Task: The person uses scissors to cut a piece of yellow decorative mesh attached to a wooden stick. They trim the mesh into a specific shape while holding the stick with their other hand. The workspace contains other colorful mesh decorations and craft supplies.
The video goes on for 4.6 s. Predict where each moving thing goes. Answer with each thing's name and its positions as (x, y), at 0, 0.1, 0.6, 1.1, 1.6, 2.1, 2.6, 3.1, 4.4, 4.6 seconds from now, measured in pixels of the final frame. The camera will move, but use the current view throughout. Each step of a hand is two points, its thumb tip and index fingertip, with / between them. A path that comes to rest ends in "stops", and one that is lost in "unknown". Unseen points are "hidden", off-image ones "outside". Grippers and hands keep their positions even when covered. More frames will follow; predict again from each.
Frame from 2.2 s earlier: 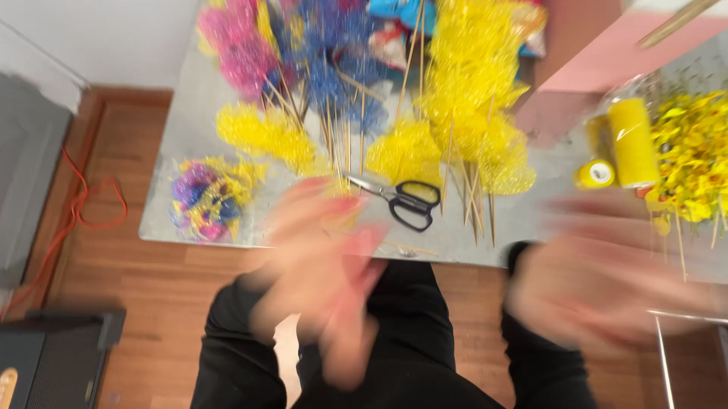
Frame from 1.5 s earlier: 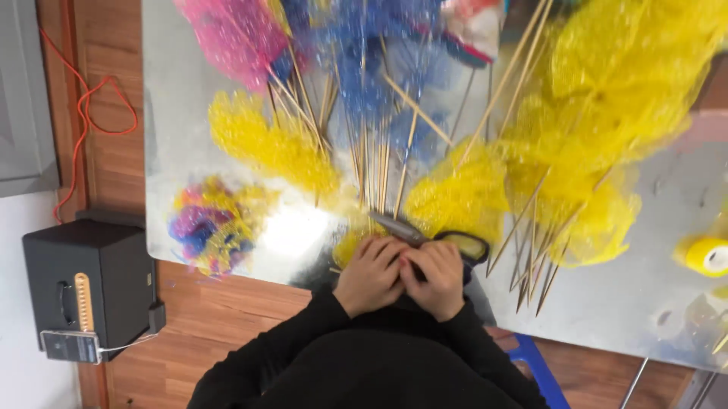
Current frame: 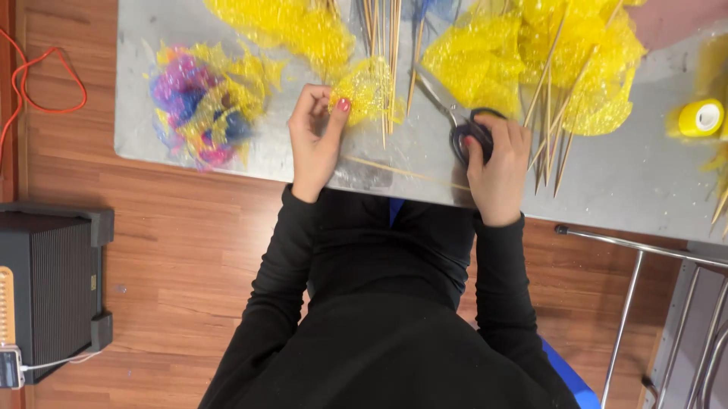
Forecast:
dark-handled scissors: (457, 123) (457, 110) (485, 103) (485, 103) (485, 103) (452, 116) (458, 121) (567, 124) outside outside
small yellow mesh piece: (366, 93) (353, 64) (382, 27) (483, 65) (447, 83) (379, 65) (416, 79) outside outside outside
left hand: (345, 100)/(341, 104) (336, 79)/(336, 78) (368, 58)/(361, 56) (368, 115)/(384, 117) (439, 104)/(445, 90) (396, 97)/(382, 55) (422, 112)/(429, 104) outside outside outside
right hand: (469, 140)/(477, 122) (460, 128)/(473, 105) (432, 49)/(417, 46) (537, 65)/(529, 55) (461, 74)/(464, 82) (461, 159)/(472, 127) (480, 147)/(487, 116) (520, 175)/(529, 98) outside outside

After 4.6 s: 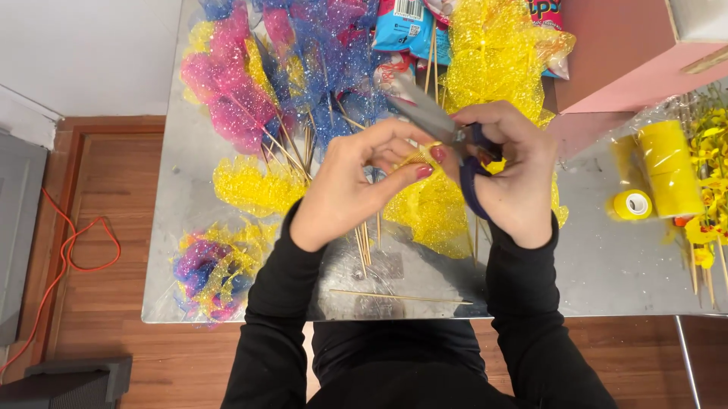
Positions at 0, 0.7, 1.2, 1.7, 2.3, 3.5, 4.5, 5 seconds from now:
dark-handled scissors: (457, 139) (422, 186) (411, 203) (411, 208) (410, 204) (412, 204) (405, 200) (387, 206)
small yellow mesh piece: (419, 156) (333, 121) (323, 135) (323, 144) (334, 146) (325, 159) (293, 155) (282, 152)
left hand: (428, 170)/(436, 144) (338, 139)/(343, 128) (333, 155)/(332, 142) (334, 165)/(325, 144) (350, 167)/(338, 145) (345, 168)/(328, 151) (315, 168)/(232, 136) (307, 167)/(222, 159)
right hand: (436, 148)/(455, 125) (410, 245)/(413, 176) (402, 251)/(403, 197) (406, 257)/(404, 201) (402, 254)/(406, 202) (393, 246)/(408, 206) (406, 264)/(404, 199) (400, 274)/(394, 203)

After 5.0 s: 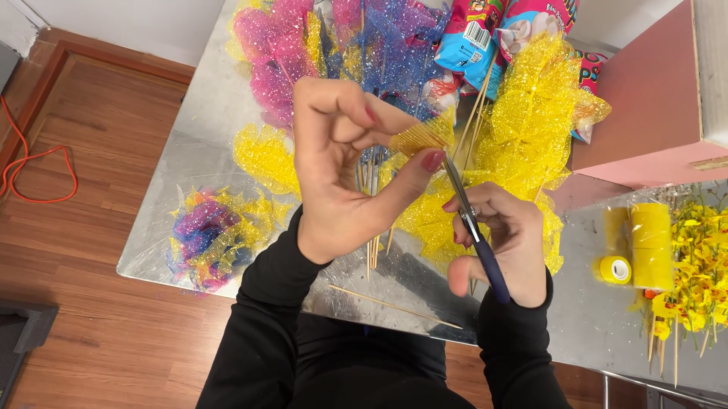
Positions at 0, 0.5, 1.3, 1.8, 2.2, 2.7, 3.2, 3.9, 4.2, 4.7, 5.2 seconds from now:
dark-handled scissors: (468, 216) (482, 222) (482, 222) (482, 222) (490, 222) (502, 218) (497, 216) (490, 219) stops
small yellow mesh piece: (425, 136) (441, 148) (429, 160) (420, 158) (416, 156) (444, 145) (427, 150) (416, 156) (410, 162) (405, 169) (404, 171)
left hand: (436, 158)/(366, 125) (449, 164)/(394, 129) (446, 177)/(391, 123) (440, 189)/(381, 104) (440, 217)/(396, 102) (457, 171)/(454, 148) (445, 157)/(439, 151) (433, 164)/(423, 168) (425, 170)/(421, 164) (424, 181)/(411, 180) (424, 184)/(401, 185)
right hand: (463, 286)/(452, 215) (474, 269)/(454, 222) (470, 272)/(459, 226) (458, 264)/(462, 229) (457, 259)/(467, 226) (474, 258)/(479, 222) (485, 269)/(473, 217) (462, 258)/(470, 225) (464, 272)/(466, 225) (452, 266)/(465, 223) (453, 255)/(467, 227)

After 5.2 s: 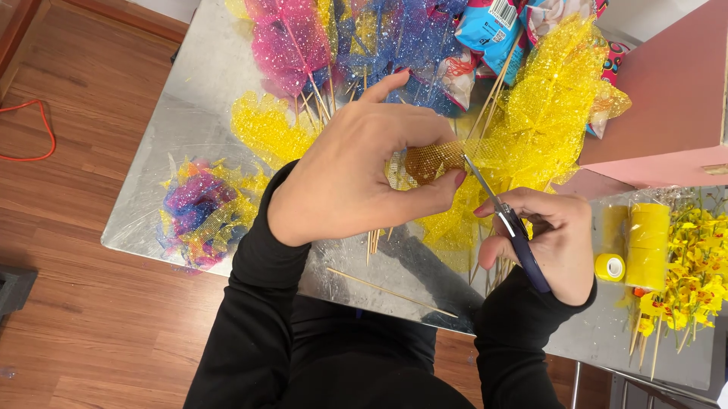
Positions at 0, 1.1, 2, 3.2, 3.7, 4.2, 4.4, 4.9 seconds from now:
dark-handled scissors: (504, 216) (504, 207) (504, 206) (527, 202) (525, 203) (522, 205) (520, 207) (506, 208)
small yellow mesh piece: (435, 160) (448, 124) (455, 140) (502, 149) (500, 153) (492, 157) (490, 156) (464, 150)
left hand: (457, 177)/(429, 175) (485, 153)/(472, 158) (499, 154)/(486, 148) (531, 165)/(517, 160) (528, 162)/(526, 149) (530, 158)/(516, 153) (528, 159)/(520, 152) (505, 157)/(492, 158)
right hand: (465, 250)/(483, 221) (506, 273)/(479, 210) (497, 275)/(481, 191) (520, 253)/(503, 216) (516, 255)/(496, 216) (512, 256)/(483, 203) (509, 254)/(482, 204) (483, 254)/(477, 208)

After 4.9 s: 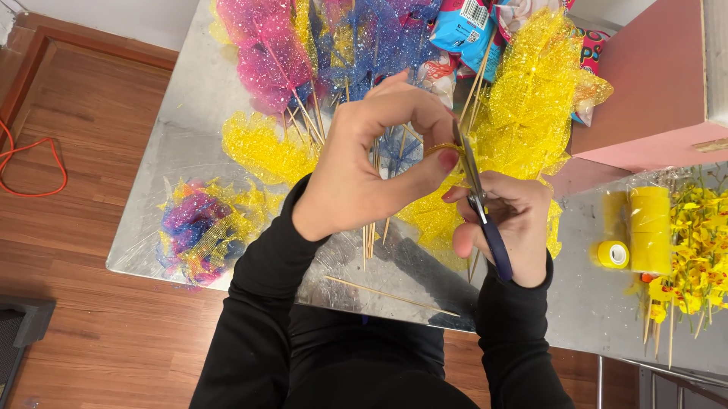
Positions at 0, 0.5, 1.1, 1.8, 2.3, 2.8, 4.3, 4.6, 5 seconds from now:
dark-handled scissors: (478, 202) (476, 202) (475, 204) (501, 196) (455, 234) (425, 251) (280, 256) (300, 264) (398, 274)
small yellow mesh piece: (448, 150) (443, 147) (426, 152) (394, 198) (330, 214) stops
left hand: (454, 153)/(443, 155) (448, 153)/(436, 151) (429, 159)/(419, 158) (439, 193)/(437, 195) (308, 260)/(312, 269) (300, 188)/(314, 190) (179, 250)/(187, 237) (181, 262)/(181, 225) (356, 243)/(358, 228)
right hand: (457, 249)/(454, 205) (455, 245)/(453, 204) (444, 237)/(452, 209) (445, 225)/(479, 197) (420, 250)/(457, 241) (399, 271)/(419, 266) (255, 278)/(276, 269) (287, 292)/(297, 273) (377, 297)/(376, 259)

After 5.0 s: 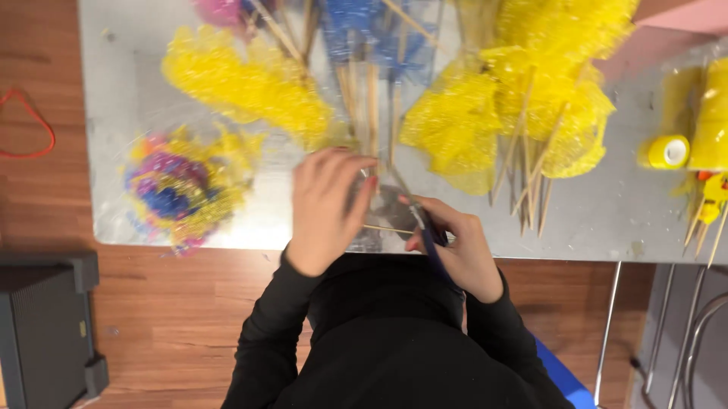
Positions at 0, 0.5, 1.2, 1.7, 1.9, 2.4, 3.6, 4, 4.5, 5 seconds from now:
dark-handled scissors: (421, 216) (484, 208) (516, 208) (475, 206) (461, 202) (491, 197) (597, 148) (628, 98) (697, 82) (712, 91)
yellow mesh strip: (461, 165) (466, 151) (448, 189) (442, 196) (429, 188) (413, 188) (485, 201) (509, 164) (495, 115) (495, 115)
left hand: (373, 181)/(377, 163) (450, 156)/(447, 153) (435, 161)/(444, 141) (443, 142)/(446, 146) (411, 171)/(417, 140) (390, 151)/(391, 144) (466, 235)/(405, 217) (458, 219)/(517, 151) (403, 141)/(382, 138) (392, 104)/(413, 87)
right hand: (396, 241)/(396, 199) (455, 231)/(462, 193) (476, 219)/(491, 191) (445, 221)/(468, 203) (436, 219)/(460, 203) (454, 217)/(472, 209) (589, 244)/(538, 155) (557, 166)/(593, 120) (574, 92)/(658, 94) (603, 71)/(679, 92)

